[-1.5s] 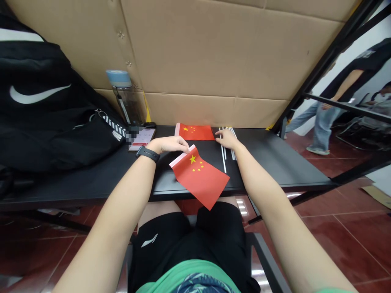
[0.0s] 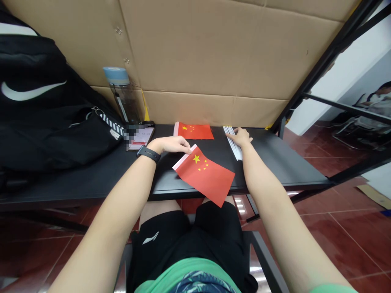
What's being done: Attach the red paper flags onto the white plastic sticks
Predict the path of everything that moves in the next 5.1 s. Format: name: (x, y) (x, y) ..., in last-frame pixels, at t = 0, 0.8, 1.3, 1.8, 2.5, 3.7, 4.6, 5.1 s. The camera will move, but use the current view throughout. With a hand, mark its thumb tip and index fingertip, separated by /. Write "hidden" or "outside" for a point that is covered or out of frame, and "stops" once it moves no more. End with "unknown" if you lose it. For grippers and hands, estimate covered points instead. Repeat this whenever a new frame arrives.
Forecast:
red paper flag: (205, 175) (205, 175) (205, 175) (205, 175) (205, 175) (195, 143) (193, 133) (195, 132)
left hand: (192, 154)/(187, 157) (191, 155)/(187, 156) (191, 155)/(188, 157) (191, 155)/(189, 157) (191, 155)/(189, 157) (178, 131)/(179, 127) (181, 141)/(176, 129) (182, 140)/(176, 130)

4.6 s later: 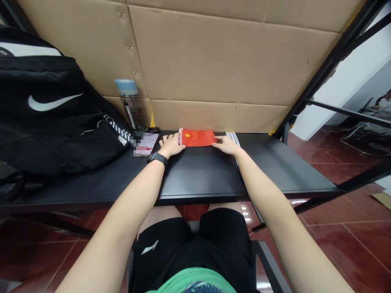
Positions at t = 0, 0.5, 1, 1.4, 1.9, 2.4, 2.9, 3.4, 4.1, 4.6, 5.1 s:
left hand: (185, 147)/(180, 134) (186, 145)/(180, 136) (185, 143)/(184, 138) (185, 143)/(183, 137) (185, 143)/(183, 134) (188, 149)/(188, 140) (185, 180)/(183, 165) (182, 182)/(181, 169) unknown

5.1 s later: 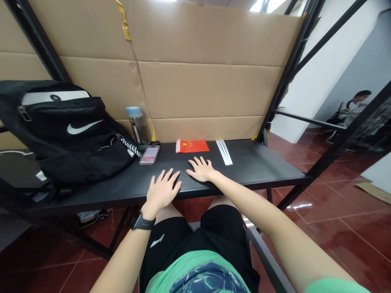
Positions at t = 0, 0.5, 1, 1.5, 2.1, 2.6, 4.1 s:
red paper flag: (192, 146) (192, 146) (193, 148) (194, 150) (191, 179) (195, 180) (182, 194)
right hand: (186, 170)/(189, 161) (183, 161)/(188, 152) (186, 161)/(188, 157) (188, 161)/(188, 159) (204, 174)/(199, 172) (222, 165)/(223, 161) (230, 171)/(224, 170)

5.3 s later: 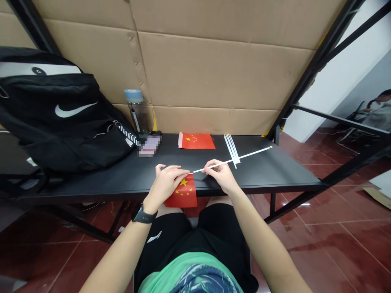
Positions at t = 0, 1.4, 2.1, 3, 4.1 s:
red paper flag: (183, 192) (180, 190) (180, 198) (189, 198) (183, 192)
white plastic stick: (232, 160) (236, 168) (231, 170) (230, 167) (177, 172)
left hand: (185, 173)/(189, 175) (181, 173)/(181, 171) (181, 175)/(183, 174) (194, 179)/(195, 180) (182, 170)/(184, 171)
right hand: (204, 169)/(205, 169) (206, 171)/(205, 171) (204, 175)/(204, 173) (201, 179)/(199, 177) (209, 162)/(207, 151)

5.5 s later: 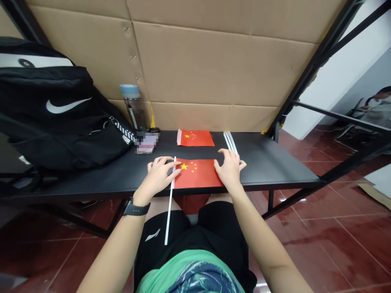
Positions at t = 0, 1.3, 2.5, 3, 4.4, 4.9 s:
red paper flag: (197, 173) (199, 161) stops
white plastic stick: (170, 198) (178, 180) stops
white plastic stick: hidden hidden (220, 148) (217, 148) (207, 151) (208, 146)
right hand: (218, 160)/(217, 155) (212, 164)/(216, 159) (212, 163)/(219, 160) (217, 162)/(218, 162) (212, 160)/(212, 164) (210, 159)/(212, 158)

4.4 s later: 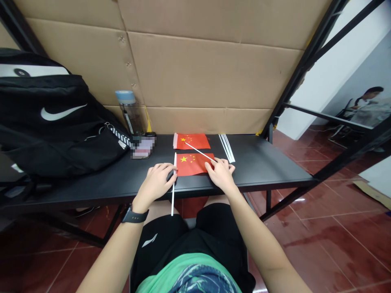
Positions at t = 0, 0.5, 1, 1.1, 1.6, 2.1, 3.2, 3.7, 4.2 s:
white plastic stick: (202, 154) (204, 148) (207, 133) (212, 129) (234, 157) (234, 162) hidden (231, 165) (231, 164)
left hand: (176, 173)/(178, 171) (176, 173)/(178, 172) (176, 173)/(178, 172) (176, 173)/(178, 172) (176, 173)/(178, 172) (176, 173)/(178, 171) (178, 143)/(174, 144) (175, 142)/(176, 141) (182, 147)/(184, 147)
right hand: (207, 162)/(208, 166) (206, 161)/(208, 161) (208, 161)/(212, 147) (207, 161)/(214, 146) (208, 161)/(214, 144) (208, 165)/(208, 147) unknown

